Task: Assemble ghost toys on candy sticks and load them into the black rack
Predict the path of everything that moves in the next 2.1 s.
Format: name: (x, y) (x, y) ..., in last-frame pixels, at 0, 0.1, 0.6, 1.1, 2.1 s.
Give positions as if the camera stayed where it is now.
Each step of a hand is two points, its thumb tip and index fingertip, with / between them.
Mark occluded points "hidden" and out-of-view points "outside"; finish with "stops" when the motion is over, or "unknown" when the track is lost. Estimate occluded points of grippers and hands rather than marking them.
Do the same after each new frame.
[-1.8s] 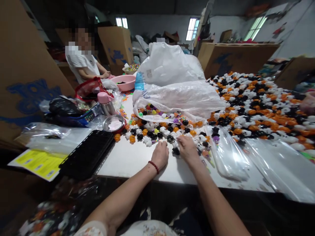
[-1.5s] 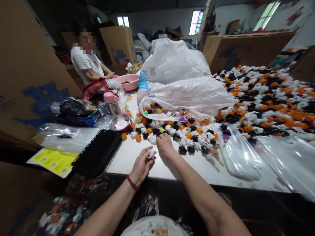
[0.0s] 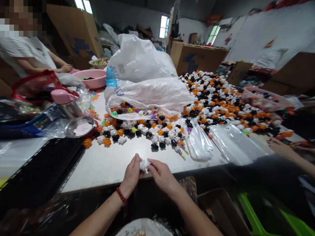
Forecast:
white ghost toy: (143, 165) (153, 153) hidden hidden hidden
white-topped candy stick: (149, 165) (159, 154) hidden hidden hidden
bunch of ghost toys on sticks: (172, 139) (172, 139) (176, 137) (176, 133) (185, 130)
left hand: (138, 154)/(142, 164) (143, 153)/(144, 160) (167, 148)/(168, 137) (166, 141)/(167, 131) (176, 131)/(177, 127)
right hand: (150, 165)/(145, 161) (163, 155)/(160, 150) (181, 138)/(185, 129) (178, 145)/(181, 134) (184, 140)/(190, 133)

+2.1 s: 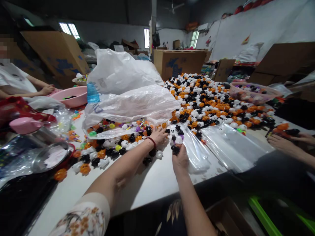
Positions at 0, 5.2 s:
left hand: (167, 141)/(168, 136) (114, 167)/(125, 172)
right hand: (176, 152)/(181, 143) (137, 176)/(136, 162)

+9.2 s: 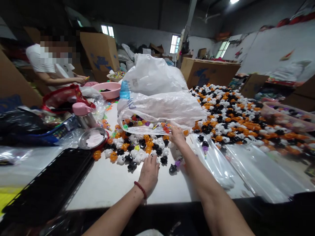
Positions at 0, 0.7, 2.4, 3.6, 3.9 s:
white ghost toy: (154, 155) (157, 164) hidden hidden hidden
red-topped candy stick: (167, 128) (166, 163) hidden hidden hidden
orange ghost toy: hidden hidden (151, 147) (165, 172) (162, 174)
red-topped candy stick: hidden hidden (164, 137) (171, 174) (172, 180)
left hand: (158, 165)/(159, 157) (155, 160)/(158, 160) (150, 148)/(150, 144) (165, 164)/(165, 166) (166, 171)/(166, 175)
right hand: (173, 134)/(170, 132) (168, 164)/(165, 160) (166, 137)/(163, 133) (174, 176)/(171, 173) (170, 179)/(168, 179)

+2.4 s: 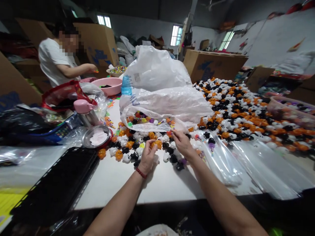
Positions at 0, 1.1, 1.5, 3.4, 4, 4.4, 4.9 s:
orange ghost toy: (157, 144) (173, 170) (171, 172) hidden hidden hidden hidden
red-topped candy stick: (170, 134) (181, 172) (181, 178) hidden hidden hidden hidden
white ghost toy: hidden hidden hidden (166, 152) (169, 158) hidden hidden
orange-topped candy stick: hidden hidden hidden (175, 149) (176, 156) hidden hidden
left hand: (156, 145)/(156, 141) (174, 162)/(173, 164) (176, 169)/(175, 173) (166, 147)/(169, 150) (167, 151)/(170, 154) (160, 151)/(163, 145) (164, 148)/(163, 143)
right hand: (172, 134)/(169, 130) (184, 175)/(181, 171) (180, 178)/(177, 177) (175, 146)/(177, 148) (174, 154)/(175, 155) (183, 130)/(184, 128) (171, 124)/(168, 120)

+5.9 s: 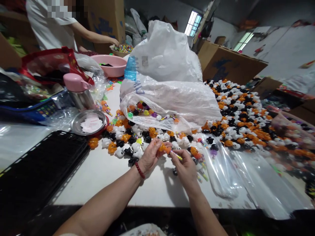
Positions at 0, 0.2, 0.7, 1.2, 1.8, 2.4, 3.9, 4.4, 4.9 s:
orange ghost toy: (162, 148) (162, 148) (163, 151) (164, 150) (167, 154) hidden hidden hidden hidden
orange-topped candy stick: (171, 151) (171, 151) (172, 155) (172, 154) (175, 157) hidden hidden hidden hidden
white ghost toy: hidden hidden hidden hidden hidden hidden (159, 146) (162, 152) (164, 157)
orange-topped candy stick: hidden hidden hidden hidden hidden hidden (172, 117) (177, 139) (173, 154)
left hand: (162, 141)/(162, 144) (161, 141)/(162, 145) (164, 143)/(163, 147) (161, 142)/(163, 147) (165, 147)/(165, 152) (156, 153)/(160, 153) (165, 145)/(163, 150) (158, 140)/(162, 149) (164, 144)/(165, 153)
right hand: (172, 153)/(172, 152) (172, 152)/(172, 152) (169, 154)/(169, 153) (171, 152)/(169, 154) (174, 158)/(173, 157) (196, 139)/(195, 137) (173, 122)/(173, 120) (175, 137)/(175, 138) (167, 154)/(169, 153)

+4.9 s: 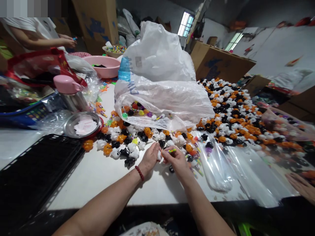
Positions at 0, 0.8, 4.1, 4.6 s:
black ghost toy: hidden (141, 135) hidden (127, 185)
left hand: (159, 143)/(161, 151) (145, 145)/(147, 141) unknown
right hand: (162, 152)/(164, 152) (168, 130)/(167, 125) unknown

